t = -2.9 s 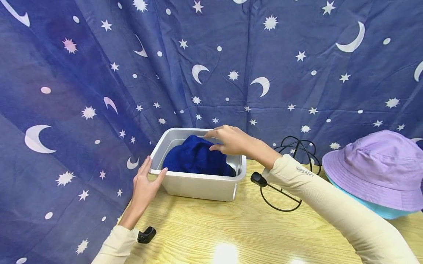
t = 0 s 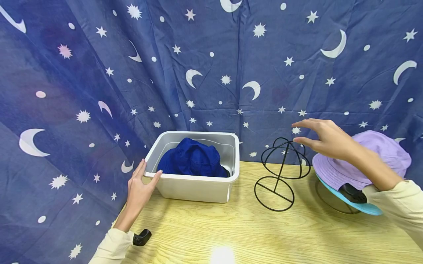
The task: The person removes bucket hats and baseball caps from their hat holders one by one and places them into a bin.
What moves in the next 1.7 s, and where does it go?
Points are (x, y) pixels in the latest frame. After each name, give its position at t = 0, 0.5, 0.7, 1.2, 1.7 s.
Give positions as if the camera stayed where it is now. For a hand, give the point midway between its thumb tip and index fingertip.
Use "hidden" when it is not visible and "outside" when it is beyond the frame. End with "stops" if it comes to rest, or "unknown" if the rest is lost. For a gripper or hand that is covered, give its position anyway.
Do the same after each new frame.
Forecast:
purple bucket hat: (370, 158) (370, 158) (370, 158) (370, 158) (356, 167)
right hand: (291, 133) (312, 137) (318, 138) (338, 140) (357, 147)

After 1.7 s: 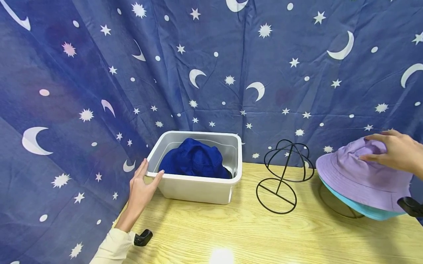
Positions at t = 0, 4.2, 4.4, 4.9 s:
purple bucket hat: (365, 172) (334, 123) (324, 120) (296, 117)
right hand: (362, 150) (371, 72) (364, 68) (330, 59)

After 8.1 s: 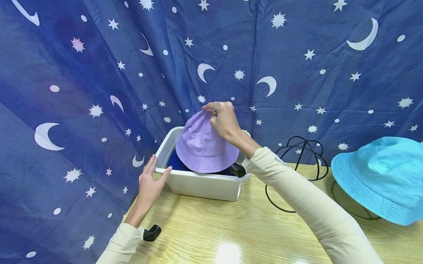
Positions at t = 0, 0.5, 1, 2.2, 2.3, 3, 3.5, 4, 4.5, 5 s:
right hand: (209, 110) (212, 116) (213, 127) (226, 123) (231, 122) (266, 123) (290, 125) (314, 128) (337, 137) (356, 142)

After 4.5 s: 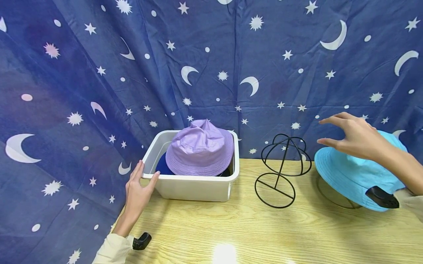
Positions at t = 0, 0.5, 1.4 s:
right hand: (316, 132) (334, 137) (367, 144)

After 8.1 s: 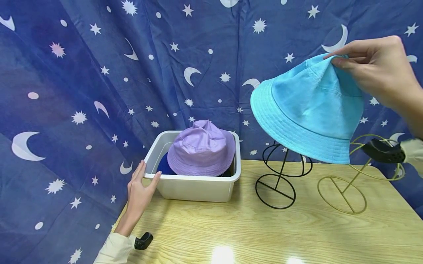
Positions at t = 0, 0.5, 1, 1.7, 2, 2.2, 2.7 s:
turquoise bucket hat: (311, 109) (272, 109) (231, 120) (207, 137) (204, 143) (201, 149) (196, 147)
right hand: (332, 58) (283, 63) (239, 80) (205, 102) (198, 110) (193, 118) (188, 116)

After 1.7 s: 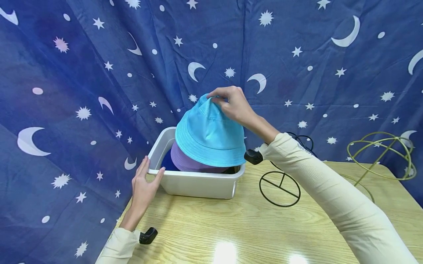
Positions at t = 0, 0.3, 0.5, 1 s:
turquoise bucket hat: (211, 133) (208, 140) (205, 146) (200, 144)
right hand: (209, 98) (202, 106) (197, 115) (192, 112)

